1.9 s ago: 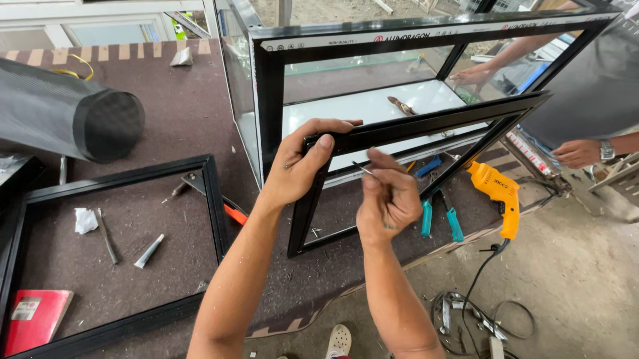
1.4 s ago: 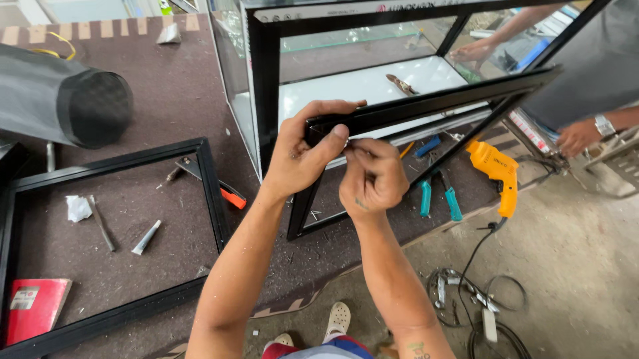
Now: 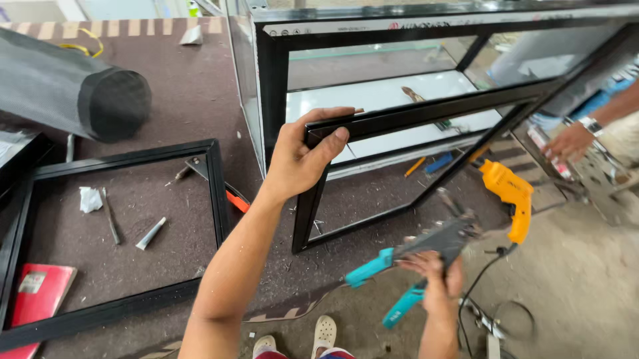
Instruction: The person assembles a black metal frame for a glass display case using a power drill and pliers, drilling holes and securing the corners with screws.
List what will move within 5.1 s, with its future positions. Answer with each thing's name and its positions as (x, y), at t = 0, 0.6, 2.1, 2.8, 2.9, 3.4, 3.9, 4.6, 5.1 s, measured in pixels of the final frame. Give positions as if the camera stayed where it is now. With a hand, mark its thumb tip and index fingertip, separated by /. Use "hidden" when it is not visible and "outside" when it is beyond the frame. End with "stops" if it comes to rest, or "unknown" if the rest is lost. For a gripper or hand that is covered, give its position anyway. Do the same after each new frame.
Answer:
black rectangular metal frame: (434, 112) (427, 129) (427, 134) (412, 127) (412, 122) (413, 108) (425, 116) (435, 131) (435, 135)
hand riveter with teal handles: (424, 254) (368, 253) (367, 256) (342, 229) (333, 229) (341, 226) (360, 228) (351, 246) (359, 241)
left hand: (349, 131)/(354, 111) (348, 148)/(352, 127) (354, 151)/(356, 127) (350, 144)/(354, 121) (346, 144)/(348, 121) (341, 138)/(341, 115) (350, 145)/(351, 121) (366, 164)/(366, 137) (367, 162)/(366, 135)
right hand: (435, 261)/(435, 239) (359, 266)/(379, 250) (358, 272)/(384, 254) (334, 256)/(353, 215) (320, 286)/(333, 219) (270, 283)/(273, 252) (339, 314)/(387, 279) (285, 307)/(285, 256) (320, 337)/(372, 291)

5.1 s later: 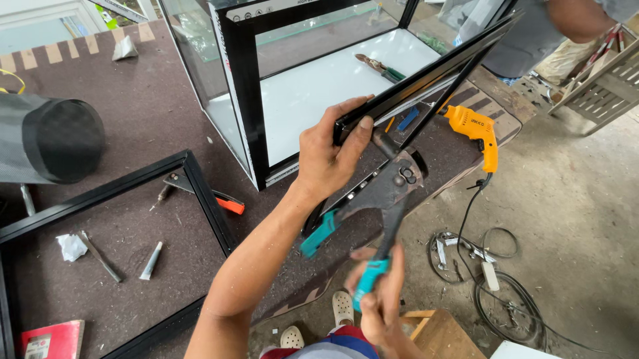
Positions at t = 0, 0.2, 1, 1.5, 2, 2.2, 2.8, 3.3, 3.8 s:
black rectangular metal frame: (429, 78) (427, 74) (436, 77) (434, 82) (432, 80) (435, 79) (391, 78) (379, 75) (360, 93)
hand riveter with teal handles: (379, 197) (386, 193) (378, 208) (394, 201) (384, 196) (387, 200) (427, 301) (463, 189) (434, 147)
left hand: (371, 121)/(363, 96) (366, 118)/(359, 94) (380, 129)/(374, 103) (357, 127)/(367, 99) (365, 136)/(356, 110) (366, 139)/(356, 118) (350, 121)/(332, 108) (335, 127)/(302, 110) (308, 164)/(281, 155)
right hand: (369, 294)/(400, 240) (389, 284)/(419, 236) (312, 269)/(317, 243) (380, 289)/(360, 246) (361, 282)/(329, 215) (343, 268)/(332, 216) (419, 327)/(420, 324) (444, 205)/(455, 192) (390, 122)/(399, 108)

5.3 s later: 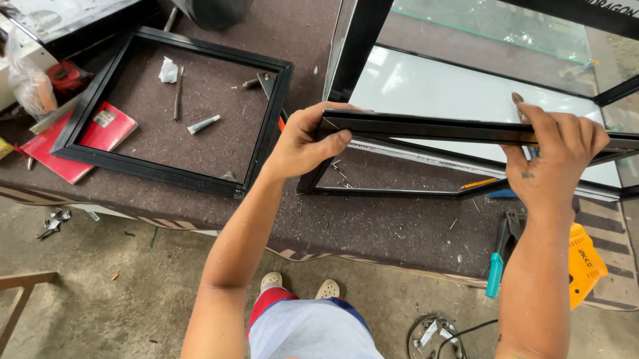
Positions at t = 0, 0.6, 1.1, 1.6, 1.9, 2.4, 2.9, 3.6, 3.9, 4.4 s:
black rectangular metal frame: (464, 131) (470, 131) (460, 130) (452, 128) (483, 135) (470, 125) (495, 137) (506, 121) (494, 114) (492, 112)
yellow corded power drill: (584, 261) (584, 261) (584, 261) (563, 263) (585, 280) outside outside (392, 279) (384, 274) (363, 271)
left hand: (348, 142)/(358, 119) (358, 129)/(371, 115) unknown
right hand: (504, 148)/(522, 126) (482, 142)/(514, 127) (528, 237)/(582, 242) (561, 281)/(557, 276) (587, 296)/(591, 291) outside outside (349, 326)/(377, 314) (343, 322)/(371, 312) (327, 308)/(340, 301)

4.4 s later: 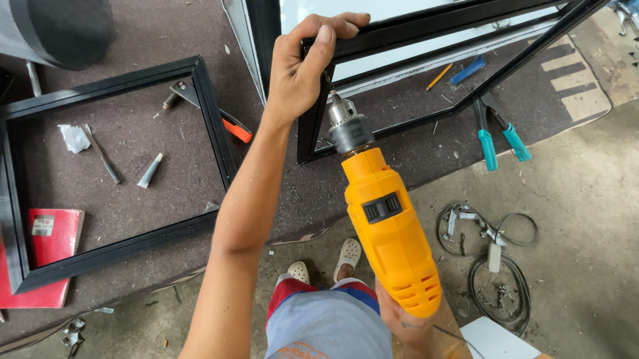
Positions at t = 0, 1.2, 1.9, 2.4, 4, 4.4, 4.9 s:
black rectangular metal frame: (439, 22) (447, 23) (444, 28) (440, 30) (438, 36) (438, 43) (445, 43)
yellow corded power drill: (387, 229) (382, 221) (381, 229) (387, 232) (359, 235) (446, 269) (558, 180)
left hand: (328, 35)/(349, 39) (337, 36)/(355, 40) (342, 40)/(357, 43) (337, 37)/(352, 42) (345, 47)/(359, 50) (353, 59)/(361, 47) (331, 65)/(327, 52)
right hand: (377, 279)/(385, 269) (376, 277)/(402, 253) (377, 291)/(415, 260) (379, 291)/(403, 272) (353, 288)/(383, 260) (428, 321)/(451, 295) (528, 220)/(560, 210)

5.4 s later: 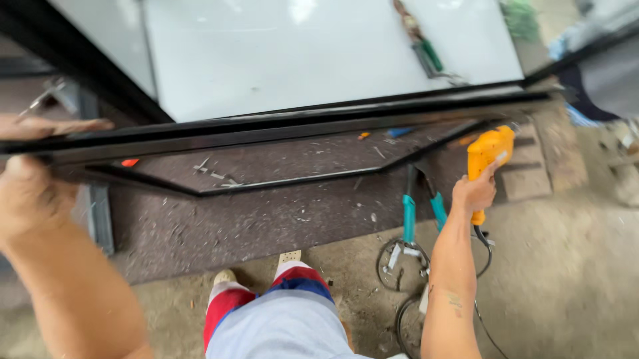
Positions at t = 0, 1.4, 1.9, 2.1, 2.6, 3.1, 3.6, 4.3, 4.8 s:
black rectangular metal frame: (300, 128) (151, 148) (154, 144) (144, 145) (214, 139) (264, 128) (162, 148) (146, 168) (132, 167)
hand riveter with teal handles: (421, 197) (421, 197) (421, 197) (421, 197) (421, 197) (416, 187) (275, 277) (119, 292) (118, 273)
yellow corded power drill: (489, 155) (452, 149) stops
small silver rivet: hidden (110, 207) (81, 196) (67, 199) hidden hidden hidden (72, 220) hidden
left hand: (4, 177)/(3, 156) (25, 175)/(93, 162) (25, 163)/(88, 155) (18, 168)/(77, 159) (34, 188)/(65, 168) outside/(51, 180) (5, 220)/(82, 174) (66, 175)/(96, 168) (50, 179)/(99, 170)
right hand: (464, 175)/(500, 160) (115, 213)/(124, 221) (85, 199)/(96, 215) (68, 202)/(81, 222) (240, 212)/(253, 203) (396, 174)/(423, 166) (282, 298)/(284, 254) (111, 301)/(158, 287) (114, 286)/(164, 269)

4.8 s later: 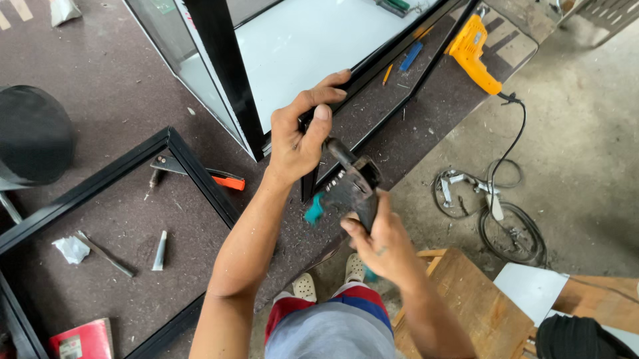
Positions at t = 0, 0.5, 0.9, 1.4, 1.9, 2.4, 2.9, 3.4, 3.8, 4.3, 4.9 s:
black rectangular metal frame: (384, 58) (392, 49) (394, 41) (377, 47) (384, 57) (385, 61) (395, 55) (389, 59) (396, 54) (398, 57) (391, 64)
hand riveter with teal handles: (349, 197) (342, 192) (343, 195) (341, 186) (346, 190) (354, 203) (371, 193) (348, 204) (351, 208) (370, 199) (377, 200)
left hand: (328, 105)/(341, 96) (338, 98)/(347, 89) (336, 97)/(346, 92) (326, 92)/(337, 85) (333, 96)/(342, 89) (351, 101)/(357, 88) (358, 101)/(361, 90) (349, 107)/(353, 95) (362, 112)/(361, 94) (325, 124)/(366, 94) (342, 124)/(359, 92)
right hand: (344, 217)/(362, 197) (335, 219)/(325, 193) (322, 258)/(296, 228) (344, 258)/(366, 214) (334, 260)/(321, 209) (309, 266)/(305, 244) (380, 275)/(405, 233) (338, 277)/(295, 232) (303, 283)/(298, 256) (380, 281)/(354, 252) (330, 254)/(337, 221)

